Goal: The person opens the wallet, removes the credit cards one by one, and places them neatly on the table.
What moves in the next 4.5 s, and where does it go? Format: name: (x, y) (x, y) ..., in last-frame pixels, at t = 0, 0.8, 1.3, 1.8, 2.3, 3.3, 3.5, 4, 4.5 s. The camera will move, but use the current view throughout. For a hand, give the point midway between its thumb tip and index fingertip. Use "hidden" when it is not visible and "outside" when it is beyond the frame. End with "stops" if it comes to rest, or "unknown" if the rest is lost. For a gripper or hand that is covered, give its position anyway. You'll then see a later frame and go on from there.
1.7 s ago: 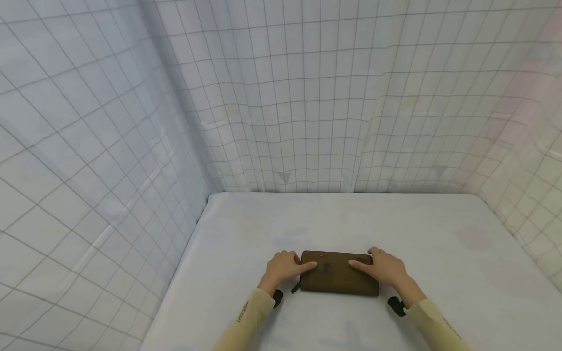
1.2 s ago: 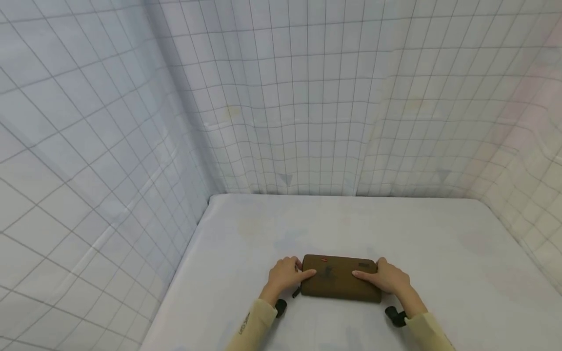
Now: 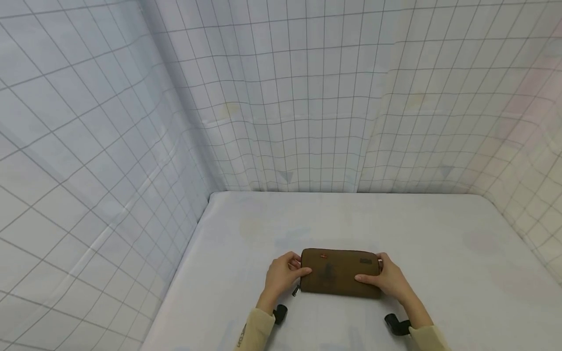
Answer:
left hand: (298, 266) (287, 266) (287, 285) (292, 287) (291, 289) (288, 289) (286, 287) stops

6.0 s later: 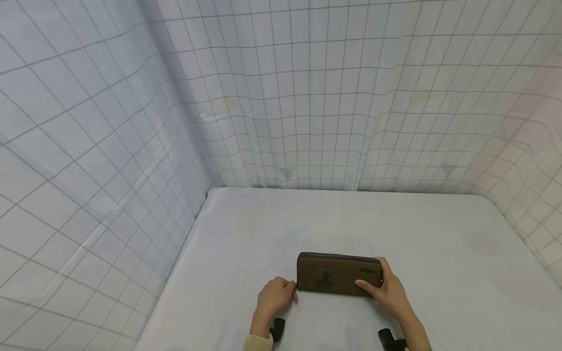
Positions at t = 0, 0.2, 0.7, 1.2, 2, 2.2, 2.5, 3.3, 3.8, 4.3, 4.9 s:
left hand: (285, 290) (284, 289) (282, 289) (282, 285) (282, 278) (282, 275) (283, 272) (288, 258) (296, 258) (302, 258) (305, 260)

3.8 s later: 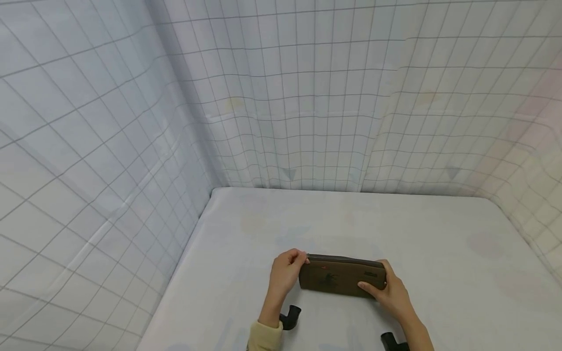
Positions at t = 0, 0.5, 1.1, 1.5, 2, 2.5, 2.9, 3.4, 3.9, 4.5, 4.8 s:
left hand: (298, 257) (304, 258) (307, 260) (312, 258) (328, 262) (344, 263) (355, 264) (355, 266) (350, 270) (349, 274) (341, 279)

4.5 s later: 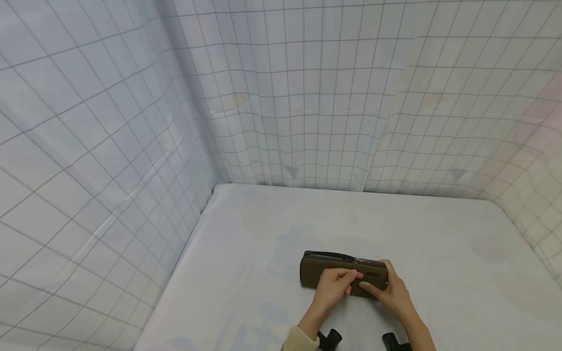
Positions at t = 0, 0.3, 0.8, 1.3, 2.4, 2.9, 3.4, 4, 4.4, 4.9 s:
left hand: (351, 273) (343, 278) (304, 251) (310, 268) (308, 271) stops
right hand: (356, 273) (356, 273) (356, 273) (356, 272) (343, 263) (343, 257) (351, 254) (356, 255) (360, 256) (366, 255)

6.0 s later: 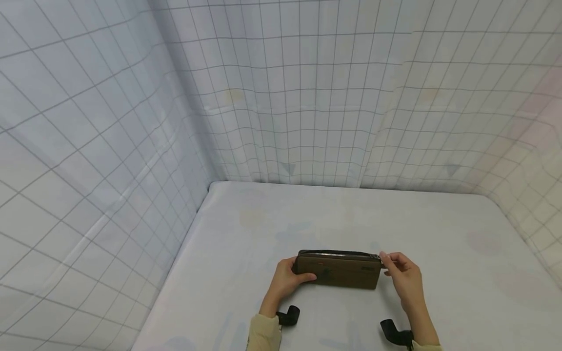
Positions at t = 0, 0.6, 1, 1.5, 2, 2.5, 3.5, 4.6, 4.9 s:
right hand: (374, 256) (373, 258) (376, 263) (376, 269) (375, 273) (374, 280) (375, 292) stops

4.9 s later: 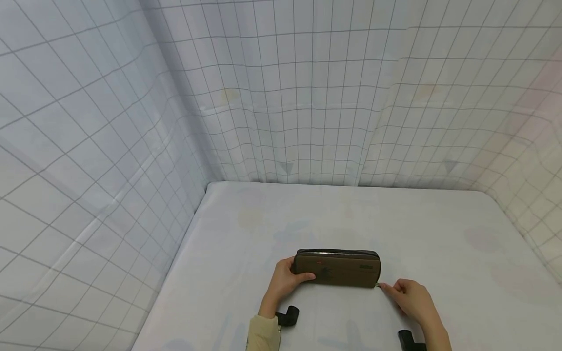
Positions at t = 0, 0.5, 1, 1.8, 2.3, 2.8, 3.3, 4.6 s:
left hand: (304, 270) (304, 269) (304, 269) (303, 268) (297, 252) (297, 255) (296, 261) (294, 266)
right hand: (378, 291) (377, 257) (359, 252) (356, 256) (356, 256) (356, 257) (358, 261) (360, 271)

